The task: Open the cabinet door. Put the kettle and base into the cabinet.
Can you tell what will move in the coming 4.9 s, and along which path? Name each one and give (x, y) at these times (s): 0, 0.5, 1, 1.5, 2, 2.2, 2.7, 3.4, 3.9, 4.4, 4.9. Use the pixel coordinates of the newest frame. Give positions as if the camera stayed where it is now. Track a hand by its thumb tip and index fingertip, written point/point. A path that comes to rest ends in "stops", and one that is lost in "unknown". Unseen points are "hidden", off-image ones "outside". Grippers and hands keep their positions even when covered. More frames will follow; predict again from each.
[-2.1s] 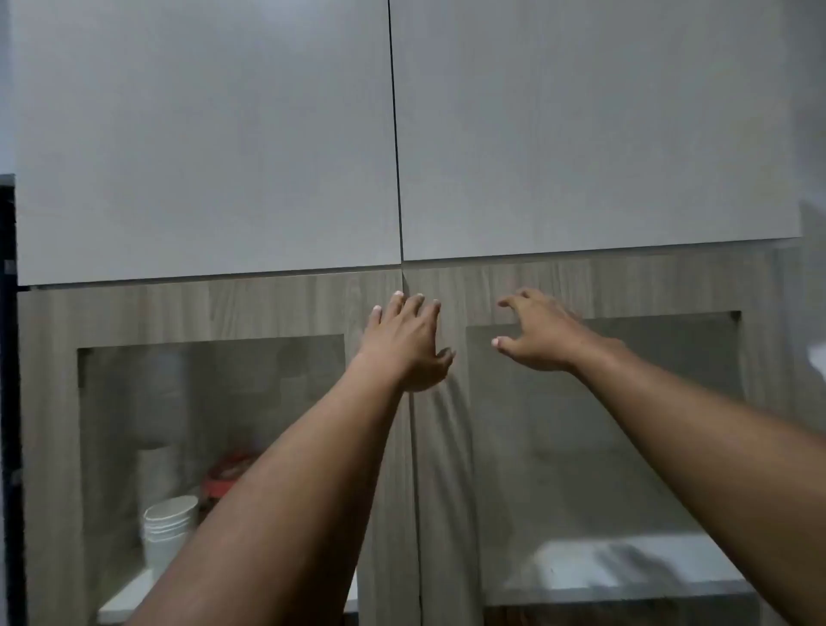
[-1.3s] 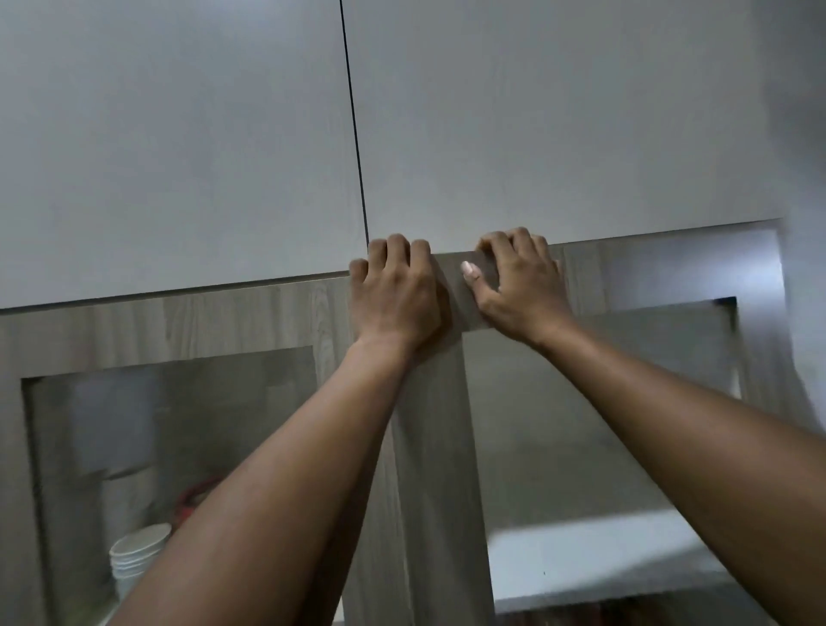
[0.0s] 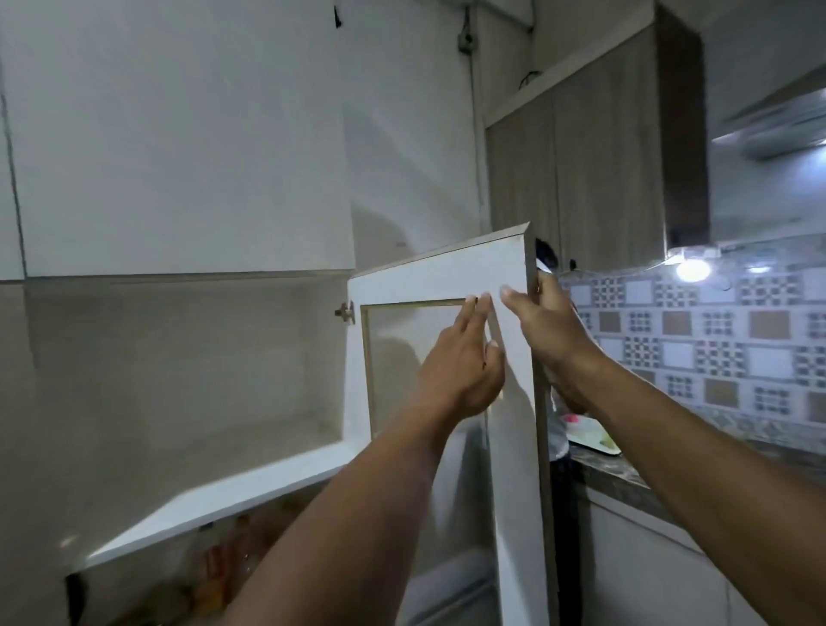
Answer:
wood-framed glass cabinet door: (445, 484) (470, 458) (476, 462) (424, 445) stops
left hand: (498, 337)/(487, 291) (536, 368)/(530, 329) (537, 375)/(532, 330) (372, 419)/(370, 373) outside outside unknown
right hand: (503, 280)/(506, 269) (568, 366)/(590, 309) (569, 374)/(588, 317) (418, 412)/(421, 364) outside outside outside outside outside outside outside

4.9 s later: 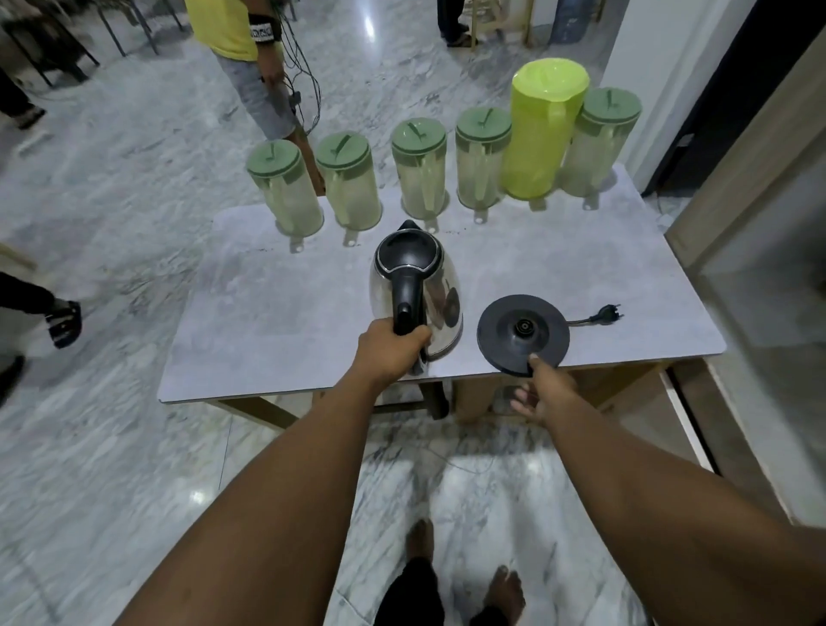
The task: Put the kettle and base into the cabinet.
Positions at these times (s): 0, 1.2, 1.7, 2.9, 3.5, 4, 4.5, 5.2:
steel electric kettle: (416, 292) outside hidden hidden hidden hidden hidden hidden
black round kettle base with plug: (523, 334) outside hidden hidden hidden hidden hidden hidden
left hand: (425, 330)/(421, 338) outside unknown
right hand: (531, 358)/(530, 374) outside unknown

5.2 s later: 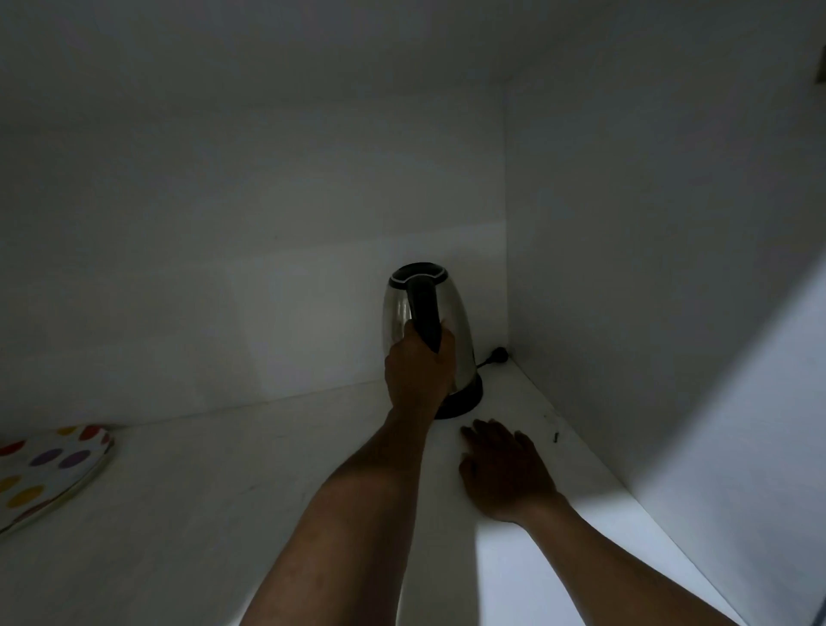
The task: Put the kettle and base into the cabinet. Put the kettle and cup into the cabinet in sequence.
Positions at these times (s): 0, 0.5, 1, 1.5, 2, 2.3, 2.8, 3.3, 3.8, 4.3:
steel electric kettle: (427, 336) (440, 344) (432, 349) (397, 414) stops
left hand: (442, 324)/(432, 338) (460, 326)/(445, 338) (479, 347)/(437, 352) (402, 490)/(370, 438) outside unknown
right hand: (466, 452)/(464, 420) (466, 452)/(466, 420) (467, 454)/(466, 423) (453, 552)/(458, 521) outside unknown

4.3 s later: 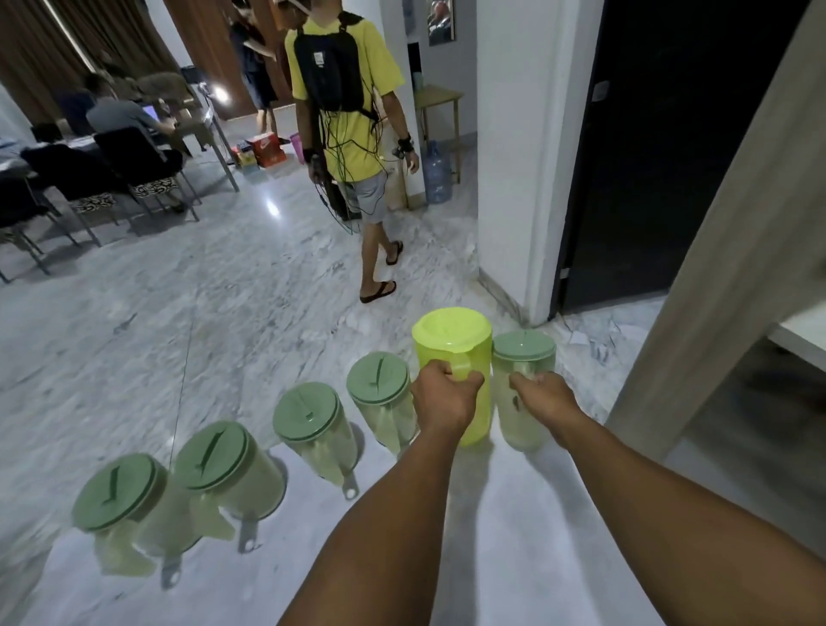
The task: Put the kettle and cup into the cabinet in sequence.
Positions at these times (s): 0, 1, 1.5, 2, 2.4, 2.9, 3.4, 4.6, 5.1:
tall lime-yellow pitcher: (456, 374) (446, 565) (453, 613) outside outside hidden hidden hidden hidden
translucent pitcher with green lid: (523, 388) outside outside outside hidden hidden hidden hidden hidden
left hand: (475, 375)/(455, 386) (397, 624)/outside outside outside unknown
right hand: (512, 376)/(517, 395) outside outside outside unknown

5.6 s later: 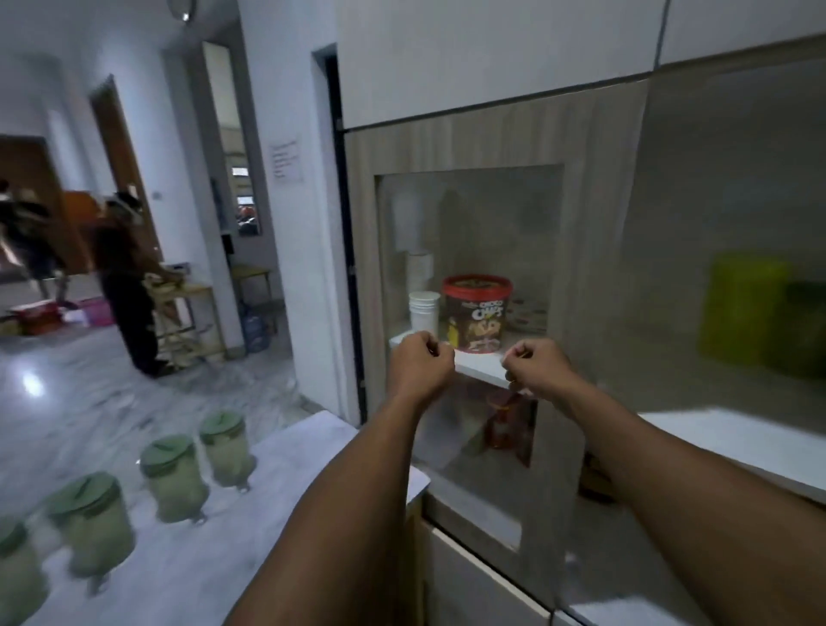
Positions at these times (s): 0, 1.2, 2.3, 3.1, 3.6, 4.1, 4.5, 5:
translucent pitcher with green lid: (226, 448) (214, 436) (428, 471) (801, 369) (681, 309) (676, 302) stops
translucent pitcher with green lid: (173, 478) (163, 459) (328, 476) (681, 330) (647, 308) (625, 294) stops
left hand: (445, 345)/(442, 365) (197, 466)/(180, 481) (350, 407)/(346, 429) (687, 293)/(675, 307) unknown
right hand: (508, 364)/(505, 369) (212, 449)/(231, 448) (401, 402)/(415, 423) outside/(811, 321) (675, 296)/(672, 307) (672, 284)/(687, 299) (692, 296)/(692, 312) (583, 308)/(577, 312)

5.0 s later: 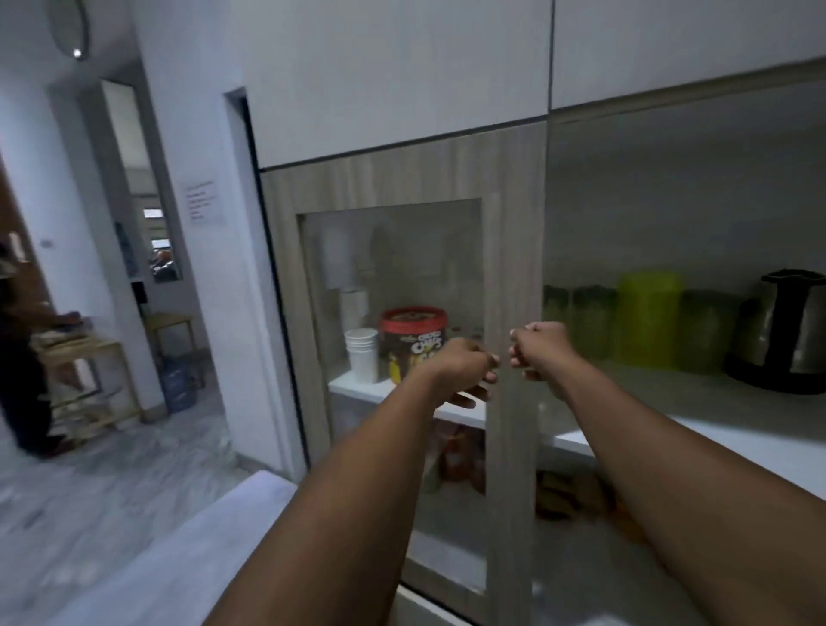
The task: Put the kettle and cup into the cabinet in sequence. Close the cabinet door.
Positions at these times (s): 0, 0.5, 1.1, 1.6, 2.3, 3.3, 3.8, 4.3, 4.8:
translucent pitcher with green lid: outside outside outside outside (589, 435) (718, 349) (715, 355) stops
translucent pitcher with green lid: outside outside outside outside (465, 462) (653, 343) (649, 348) stops
left hand: (492, 358)/(499, 368) outside outside outside (486, 363)/(474, 383) (668, 339)/(636, 335) (708, 370)/(658, 343) outside unknown
right hand: (515, 335)/(511, 340) (76, 476)/(87, 474) outside outside (568, 385)/(574, 388) (709, 351)/(717, 355) (755, 379)/(792, 374) outside unknown

